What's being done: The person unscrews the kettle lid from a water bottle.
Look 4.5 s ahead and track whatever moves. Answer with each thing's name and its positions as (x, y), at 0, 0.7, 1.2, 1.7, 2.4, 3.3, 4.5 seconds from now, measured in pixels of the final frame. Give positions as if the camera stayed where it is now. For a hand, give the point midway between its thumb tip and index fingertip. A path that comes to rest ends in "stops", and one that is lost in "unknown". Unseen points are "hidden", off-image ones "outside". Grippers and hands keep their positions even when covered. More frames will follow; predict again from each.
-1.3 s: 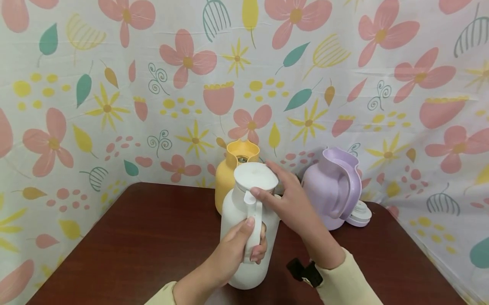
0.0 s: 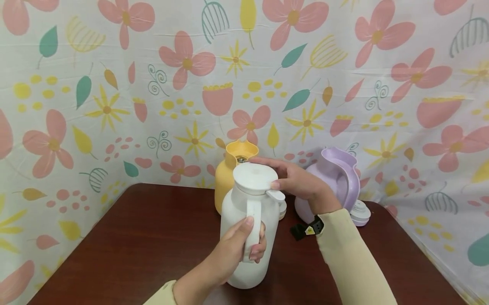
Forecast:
right hand: (265, 173) (278, 173) (270, 175) (270, 175) (269, 173) (276, 168) (262, 173)

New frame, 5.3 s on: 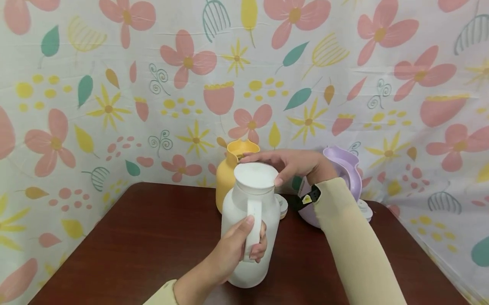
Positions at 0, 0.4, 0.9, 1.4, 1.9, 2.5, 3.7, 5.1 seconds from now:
white screw lid with lever tab: (256, 175) (256, 175) (256, 175) (255, 175) (256, 175) (256, 175) (257, 171) (294, 174)
right hand: (265, 174) (266, 153) (269, 169) (262, 174) (262, 174) (261, 175) (263, 171) (305, 167)

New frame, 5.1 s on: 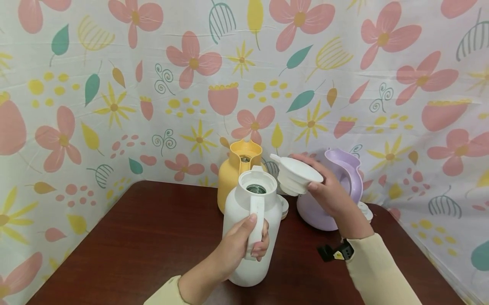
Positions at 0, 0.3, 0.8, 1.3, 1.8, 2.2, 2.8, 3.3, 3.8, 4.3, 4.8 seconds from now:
white screw lid with lever tab: (296, 175) (303, 186) (305, 211) (305, 229) (302, 257) (299, 263) (298, 259) stops
right hand: (307, 168) (313, 178) (315, 202) (318, 222) (308, 245) (304, 254) (307, 249) (317, 247) (318, 260) (311, 260) (310, 261)

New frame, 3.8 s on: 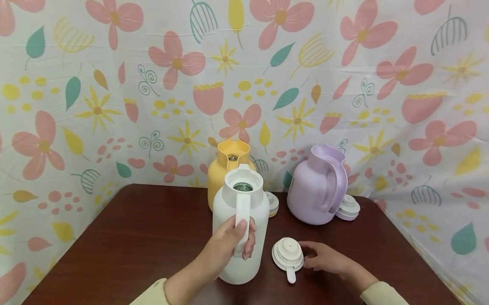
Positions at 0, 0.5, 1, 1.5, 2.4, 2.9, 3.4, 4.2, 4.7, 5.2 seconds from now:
white thermos jug: (241, 226) (240, 226) (239, 226) (234, 227) (211, 223) (182, 212) (167, 201) (153, 184) (153, 176) (154, 172)
white screw lid with lever tab: (288, 254) (287, 254) (287, 254) (278, 254) (251, 245) (228, 237) (211, 229) (192, 212) (189, 204) (189, 198)
left hand: (258, 227) (260, 228) (261, 228) (253, 230) (217, 225) (181, 205) (160, 192) (145, 170) (143, 161) (145, 156)
right hand: (308, 253) (301, 254) (300, 254) (292, 255) (264, 248) (241, 239) (220, 235) (201, 219) (200, 209) (201, 203)

